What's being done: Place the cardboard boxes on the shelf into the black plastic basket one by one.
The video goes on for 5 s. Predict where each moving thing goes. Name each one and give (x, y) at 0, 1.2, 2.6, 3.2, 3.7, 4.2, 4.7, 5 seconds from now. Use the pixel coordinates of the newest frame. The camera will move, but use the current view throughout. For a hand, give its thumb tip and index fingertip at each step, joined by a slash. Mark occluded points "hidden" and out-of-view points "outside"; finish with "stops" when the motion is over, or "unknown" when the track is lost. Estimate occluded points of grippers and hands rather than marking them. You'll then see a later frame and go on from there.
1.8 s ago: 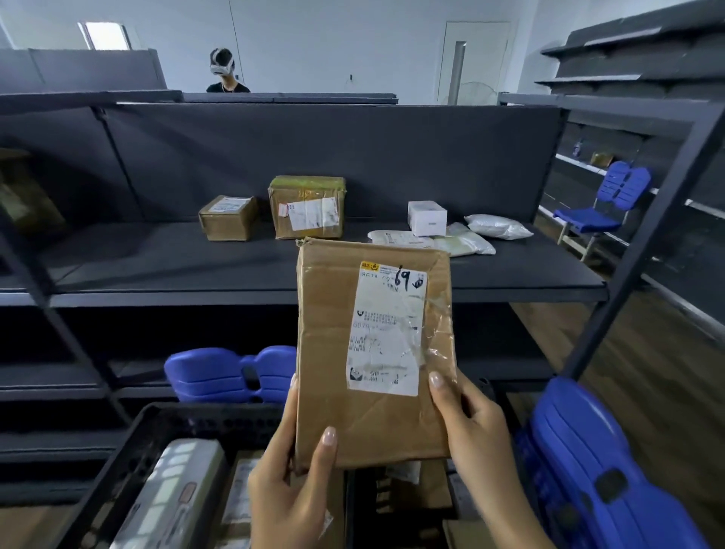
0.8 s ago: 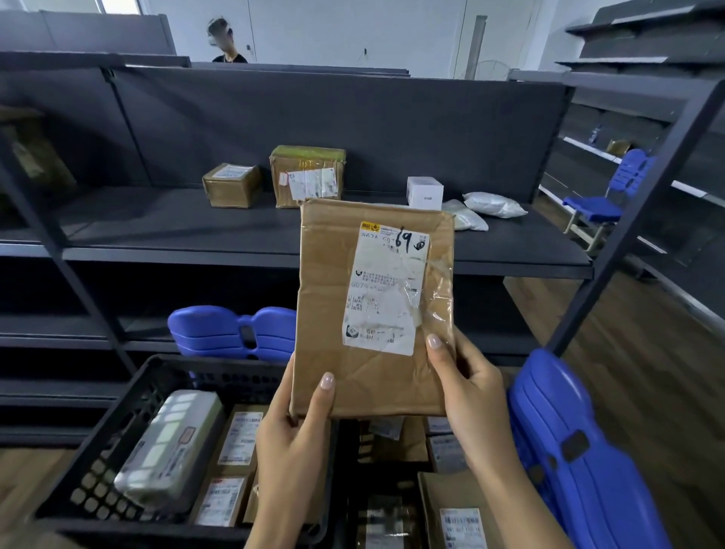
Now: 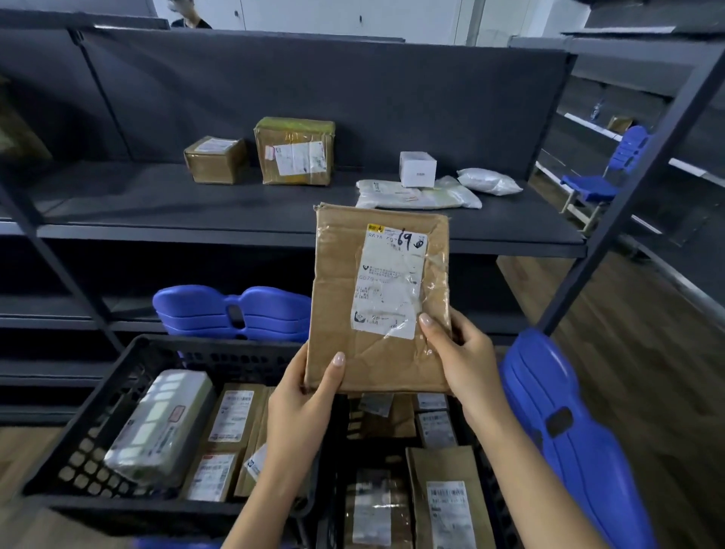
flat brown cardboard box marked 69: (379, 299) (259, 335) (293, 407) stops
left hand: (341, 357)/(336, 339) (186, 372)/(191, 377) (241, 428)/(238, 439) (250, 440)/(233, 405) (250, 457)/(264, 418) (243, 452)/(253, 410) (226, 382)/(230, 343) (241, 340)/(238, 301)
right hand: (422, 319)/(419, 306) (268, 343)/(276, 338) (296, 421)/(309, 406) (267, 430)/(294, 401) (270, 458)/(282, 417) (264, 442)/(283, 408) (248, 395)/(273, 362) (262, 349)/(284, 316)

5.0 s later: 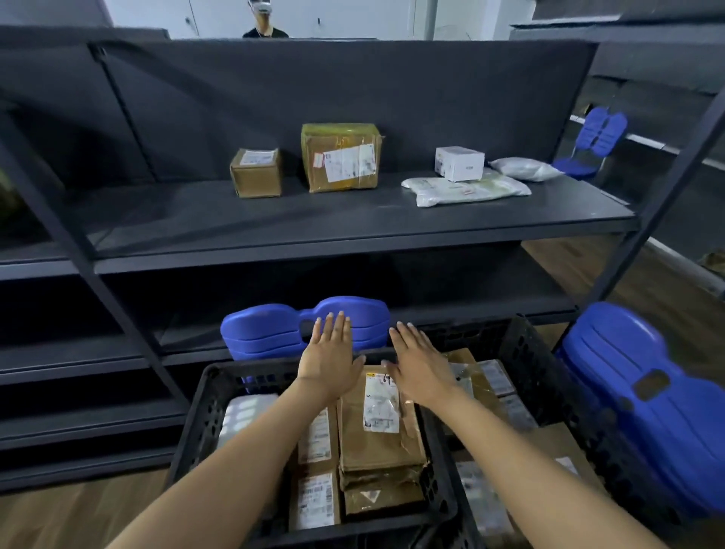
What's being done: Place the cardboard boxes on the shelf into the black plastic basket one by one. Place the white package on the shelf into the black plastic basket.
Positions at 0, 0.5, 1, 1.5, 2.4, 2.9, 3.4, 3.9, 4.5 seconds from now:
small white box: (459, 163) (459, 163) (459, 163) (459, 163) (466, 161) (483, 176) (515, 218) (540, 253) (529, 247)
left hand: (362, 350)/(346, 310) (456, 260)/(430, 228) (476, 204)/(458, 174) (458, 180)/(450, 150) (461, 180)/(466, 147) (474, 217)/(483, 175) (515, 264)/(526, 216) (524, 261)/(477, 244) (522, 251)/(509, 249)
right hand: (384, 355)/(394, 319) (482, 253)/(484, 225) (505, 193)/(510, 164) (483, 174)/(479, 146) (486, 185)/(476, 158) (509, 202)/(499, 171) (546, 250)/(537, 215) (598, 273)/(590, 235) (589, 253)/(565, 245)

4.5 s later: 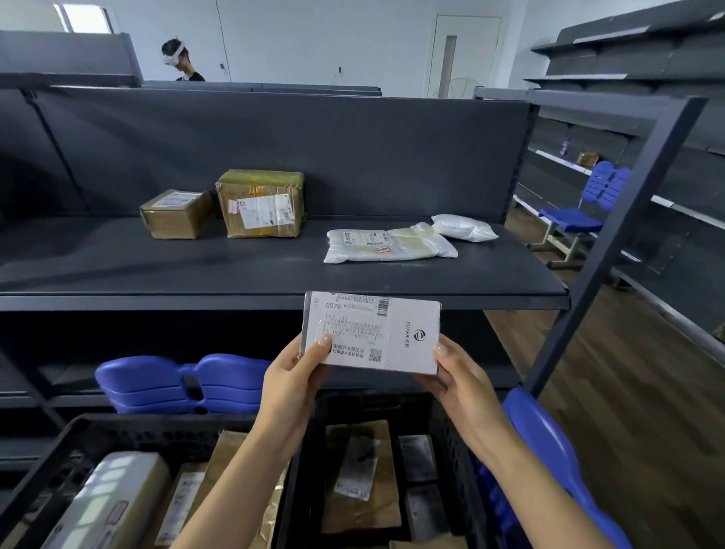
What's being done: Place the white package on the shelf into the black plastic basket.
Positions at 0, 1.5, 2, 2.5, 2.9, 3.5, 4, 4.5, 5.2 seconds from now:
small white box: (372, 333) (389, 410) (389, 420) (395, 429) (411, 437) (423, 447) (423, 451) (416, 444) (424, 431)
left hand: (330, 343)/(337, 335) (334, 423)/(337, 411) (341, 426)/(340, 407) (362, 428)/(367, 408) (382, 429)/(389, 409) (403, 433)/(409, 416) (410, 437)/(414, 416) (415, 458)/(421, 430) (418, 467)/(429, 442)
right hand: (421, 352)/(417, 333) (445, 399)/(440, 384) (442, 430)/(447, 412) (431, 461)/(443, 451) (435, 478)/(449, 473) (429, 484)/(449, 486) (426, 482)/(449, 489) (418, 473)/(447, 471) (414, 480)/(438, 466)

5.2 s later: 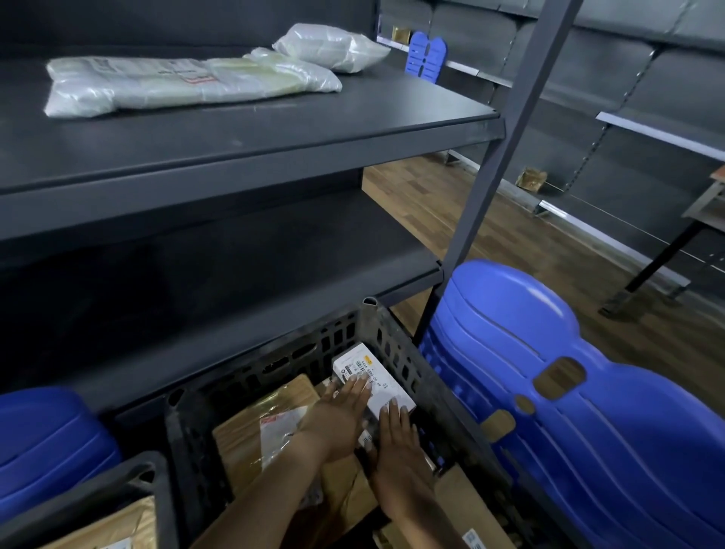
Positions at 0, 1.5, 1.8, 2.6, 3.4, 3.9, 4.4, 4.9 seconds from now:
long white plastic mailer with red sticker: (190, 82) (190, 82) (190, 82) (208, 75) (168, 13) outside hidden hidden
left hand: (367, 412)/(368, 374) (211, 138)/(129, 72) (203, 83)/(125, 17) (144, 119)/(127, 91) outside unknown
right hand: (370, 431)/(391, 396) (314, 128)/(316, 70) (301, 71)/(298, 25) (265, 76)/(248, 60) (251, 91)/(230, 2) outside unknown

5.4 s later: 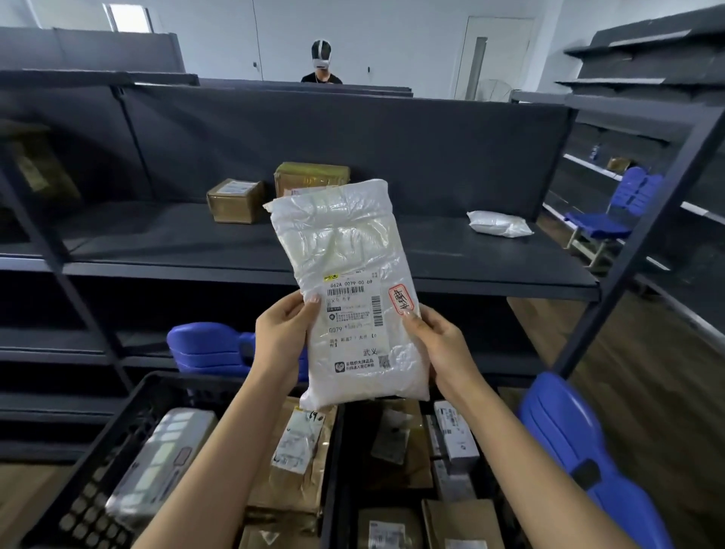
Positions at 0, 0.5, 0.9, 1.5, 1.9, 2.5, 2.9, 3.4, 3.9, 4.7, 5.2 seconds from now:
long white plastic mailer with red sticker: (351, 294) (339, 322) (283, 336) (175, 363) (155, 385) (175, 451) (192, 468) (205, 472) (211, 476) (217, 481) (225, 486)
left hand: (318, 298)/(324, 295) (303, 319)/(306, 313) (243, 331)/(240, 326) (129, 362)/(134, 350) (108, 390)/(118, 374) (134, 464)/(150, 444) (150, 488)/(170, 458) (175, 501)/(180, 463) (193, 516)/(187, 468) outside/(221, 467) outside/(227, 471)
right hand: (402, 313)/(395, 305) (386, 324)/(383, 316) (333, 337)/(328, 326) (220, 363)/(223, 351) (191, 386)/(200, 376) (204, 467)/(219, 427) (216, 498)/(239, 448) (204, 478)/(229, 458) (203, 507)/(229, 468) (218, 507)/(229, 461) (224, 508)/(239, 470)

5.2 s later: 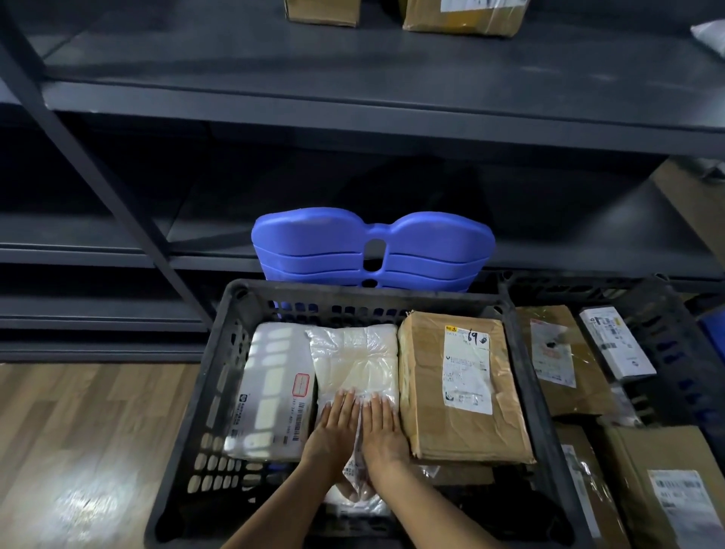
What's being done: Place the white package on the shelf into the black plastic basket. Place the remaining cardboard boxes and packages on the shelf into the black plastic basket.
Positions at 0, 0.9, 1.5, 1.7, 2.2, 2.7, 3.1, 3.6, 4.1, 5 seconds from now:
left hand: (349, 482)/(356, 394) (345, 366)/(345, 327) (346, 437)/(354, 369) (341, 453)/(345, 387) (343, 476)/(342, 393) (330, 385)/(323, 322) (399, 317)/(375, 242) (522, 201)/(481, 125) (525, 86)/(479, 11) outside
right hand: (366, 436)/(370, 393) (375, 379)/(373, 332) (375, 424)/(361, 365) (357, 442)/(363, 394) (368, 453)/(363, 398) (380, 409)/(379, 342) (436, 339)/(443, 281) (598, 204)/(607, 134) (621, 62)/(636, 15) outside

